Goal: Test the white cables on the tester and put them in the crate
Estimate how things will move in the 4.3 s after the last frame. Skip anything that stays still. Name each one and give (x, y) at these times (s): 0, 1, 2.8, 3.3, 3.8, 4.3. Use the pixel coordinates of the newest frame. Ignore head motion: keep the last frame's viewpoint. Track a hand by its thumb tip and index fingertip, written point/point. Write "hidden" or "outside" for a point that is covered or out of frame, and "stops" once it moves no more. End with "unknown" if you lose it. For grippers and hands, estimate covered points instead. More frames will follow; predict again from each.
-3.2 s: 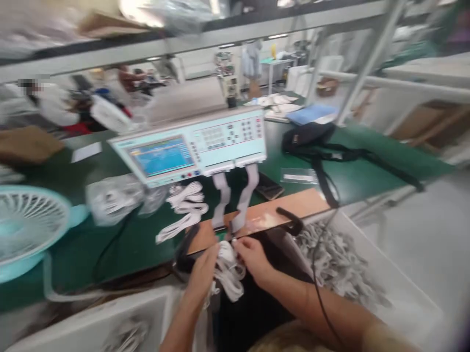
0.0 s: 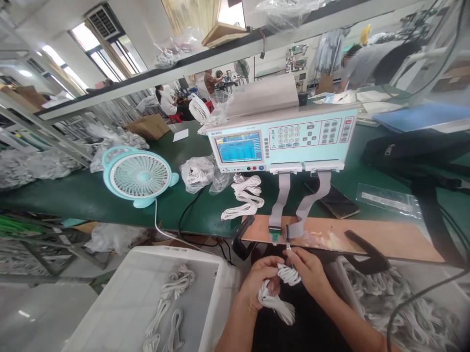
coiled white cable: (289, 275) (286, 261) hidden hidden hidden hidden
coiled white cable: (278, 305) (285, 287) (296, 321) (306, 309) (287, 276) (291, 274)
left hand: (279, 270)/(282, 264) (275, 250)/(276, 259) (283, 263)/(289, 278) (298, 280)/(295, 278) (281, 259)/(279, 264) (279, 256)/(282, 266)

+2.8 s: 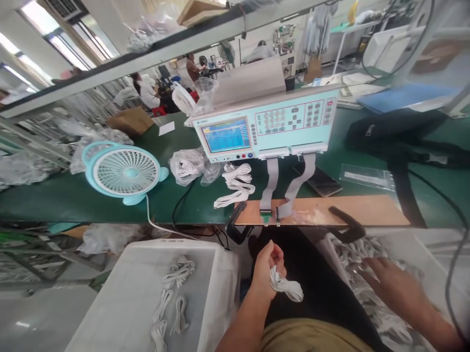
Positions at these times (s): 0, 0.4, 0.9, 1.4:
coiled white cable: (286, 286) (294, 276) (277, 251) (280, 249)
left hand: (273, 240)/(279, 253) (287, 253)/(284, 252) (270, 237)/(270, 242) (269, 234)/(272, 244)

